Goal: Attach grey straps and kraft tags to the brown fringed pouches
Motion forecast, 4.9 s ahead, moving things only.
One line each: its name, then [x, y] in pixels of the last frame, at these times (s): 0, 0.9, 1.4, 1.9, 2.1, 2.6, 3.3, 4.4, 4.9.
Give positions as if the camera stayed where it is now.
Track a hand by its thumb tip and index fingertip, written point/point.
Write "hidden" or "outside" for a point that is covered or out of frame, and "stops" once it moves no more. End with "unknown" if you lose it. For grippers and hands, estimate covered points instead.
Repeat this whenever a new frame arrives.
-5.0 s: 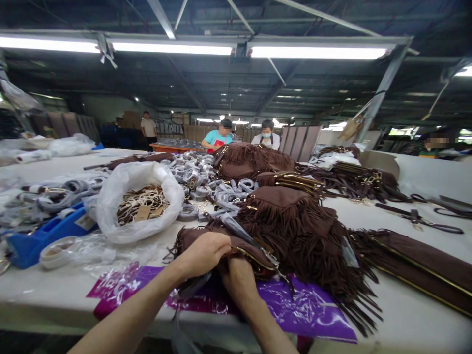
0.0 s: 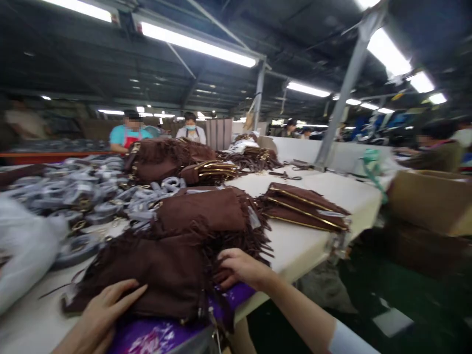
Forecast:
brown fringed pouch: [147, 275] [137, 287] [130, 286] [89, 315] [99, 303] [88, 314] [112, 315] [116, 296] [304, 188]
left hand: [120, 311]/[147, 289] [171, 343]/[181, 305] [185, 320]/[189, 301] [95, 338]/[99, 317] [113, 340]/[117, 297] [70, 346]/[76, 344] [83, 281]/[80, 288] [135, 198]/[135, 184] unknown
right hand: [210, 263]/[215, 266] [201, 296]/[190, 276] [198, 312]/[183, 317] [157, 297]/[147, 285] [119, 309]/[116, 279] [97, 345]/[64, 338] [127, 285]/[122, 293] [195, 240]/[209, 243] [314, 170]/[305, 173]

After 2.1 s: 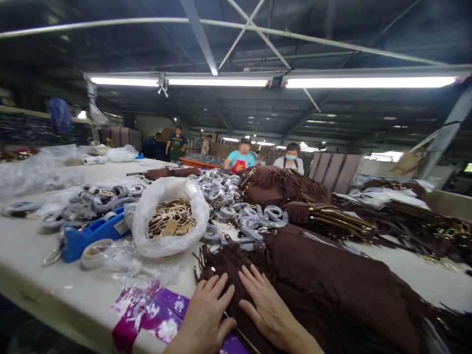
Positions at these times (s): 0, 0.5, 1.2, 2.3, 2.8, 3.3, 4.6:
brown fringed pouch: [247, 290] [253, 298] [282, 320] [369, 335] outside outside outside
brown fringed pouch: [336, 275] [336, 275] [336, 275] [336, 275] [336, 275] [336, 275] [252, 305]
left hand: [232, 325]/[237, 288] [216, 300]/[219, 303] [228, 259]/[225, 263] [309, 228]/[298, 212] unknown
right hand: [239, 302]/[236, 272] [234, 320]/[220, 294] [265, 293]/[261, 297] [378, 316]/[390, 334] outside outside outside

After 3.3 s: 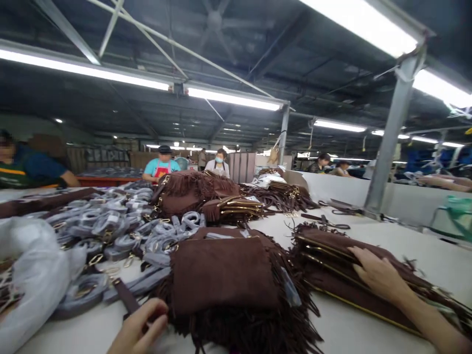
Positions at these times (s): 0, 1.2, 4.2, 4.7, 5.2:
brown fringed pouch: [354, 252] [368, 272] stops
brown fringed pouch: [221, 275] outside outside outside outside
left hand: [170, 312]/[169, 317] outside outside outside outside
right hand: [351, 259]/[339, 251] outside unknown

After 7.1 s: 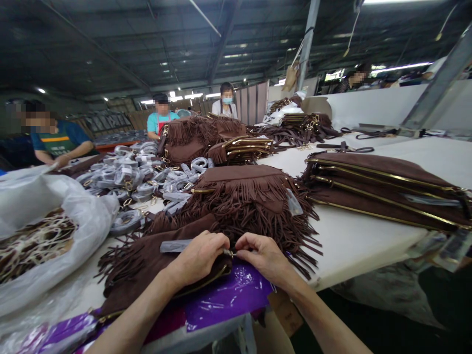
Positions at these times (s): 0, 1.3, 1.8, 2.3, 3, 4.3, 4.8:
brown fringed pouch: [162, 265] [131, 278] [141, 286] [141, 286] [141, 286] [141, 286] [118, 304]
kraft tag with string: hidden hidden hidden [251, 289] [261, 253] [176, 247] hidden
left hand: [221, 248]/[227, 254] [218, 239]/[219, 242] unknown
right hand: [239, 253]/[235, 253] [215, 250]/[216, 252] unknown

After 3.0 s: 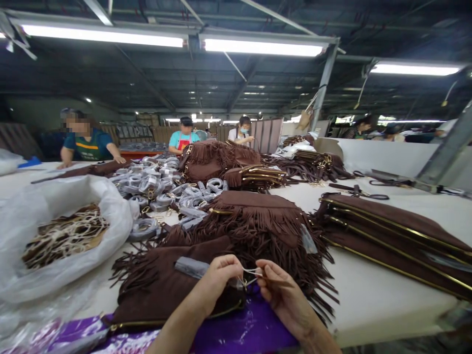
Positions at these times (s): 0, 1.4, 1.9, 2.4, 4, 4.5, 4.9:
brown fringed pouch: [177, 287] [177, 287] [156, 301] [154, 286] [170, 280] stops
kraft tag with string: [279, 284] [199, 261] hidden hidden hidden hidden hidden
left hand: [244, 270]/[241, 277] [194, 257]/[196, 260] [108, 324]/[127, 303] [89, 311]/[105, 280] [176, 288]/[182, 310] [152, 237]/[155, 228] [130, 222]/[146, 219]
right hand: [263, 267]/[257, 263] [254, 279]/[251, 283] unknown

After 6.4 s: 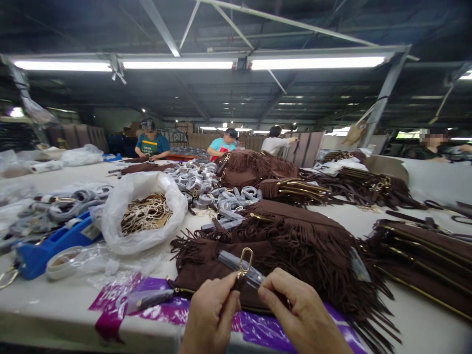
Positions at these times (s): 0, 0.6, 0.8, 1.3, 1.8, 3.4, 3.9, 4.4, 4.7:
brown fringed pouch: [221, 270] [221, 270] [221, 270] [221, 270] [233, 274] [229, 264] [226, 268] [220, 263] [221, 260]
coiled grey strap: [236, 320] [277, 344] [288, 350] outside [347, 334] [275, 309] [276, 321] [270, 322] [248, 307]
left hand: [238, 294]/[245, 276] [260, 318]/[272, 293] [278, 330]/[291, 324] [301, 324]/[288, 351] [212, 285]/[217, 284] [254, 274]/[262, 269] [251, 275]/[264, 266] unknown
right hand: [260, 290]/[265, 309] [263, 309]/[263, 287] [276, 317]/[277, 321] [295, 338]/[287, 330] [348, 284]/[344, 301] [268, 278]/[275, 290] [270, 278]/[268, 290] [261, 269]/[260, 271] [263, 254]/[263, 257]

